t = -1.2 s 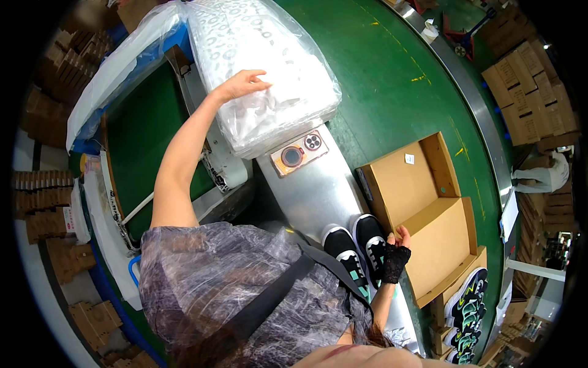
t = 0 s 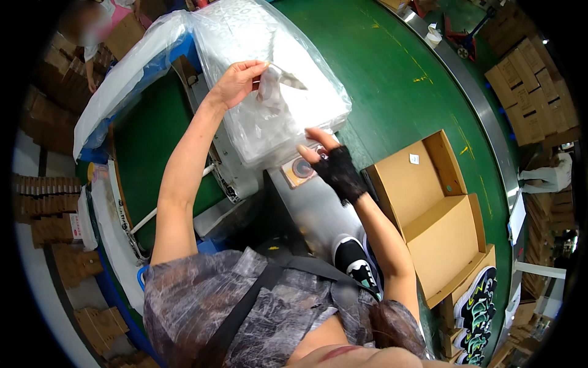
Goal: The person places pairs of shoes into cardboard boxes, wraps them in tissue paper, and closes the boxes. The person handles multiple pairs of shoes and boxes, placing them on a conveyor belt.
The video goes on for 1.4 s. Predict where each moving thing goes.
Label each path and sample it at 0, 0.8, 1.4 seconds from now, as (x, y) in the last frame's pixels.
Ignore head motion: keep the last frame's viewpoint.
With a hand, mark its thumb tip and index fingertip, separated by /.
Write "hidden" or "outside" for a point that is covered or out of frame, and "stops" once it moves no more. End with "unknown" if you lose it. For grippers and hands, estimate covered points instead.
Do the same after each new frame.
white patterned tissue paper sheet: (271, 78) (303, 74) (384, 91)
left hand: (265, 67)/(273, 69) (312, 140)/(323, 107) (379, 2)/outside
right hand: (305, 152)/(313, 133) (373, 99)/(361, 111) (436, 178)/(431, 178)

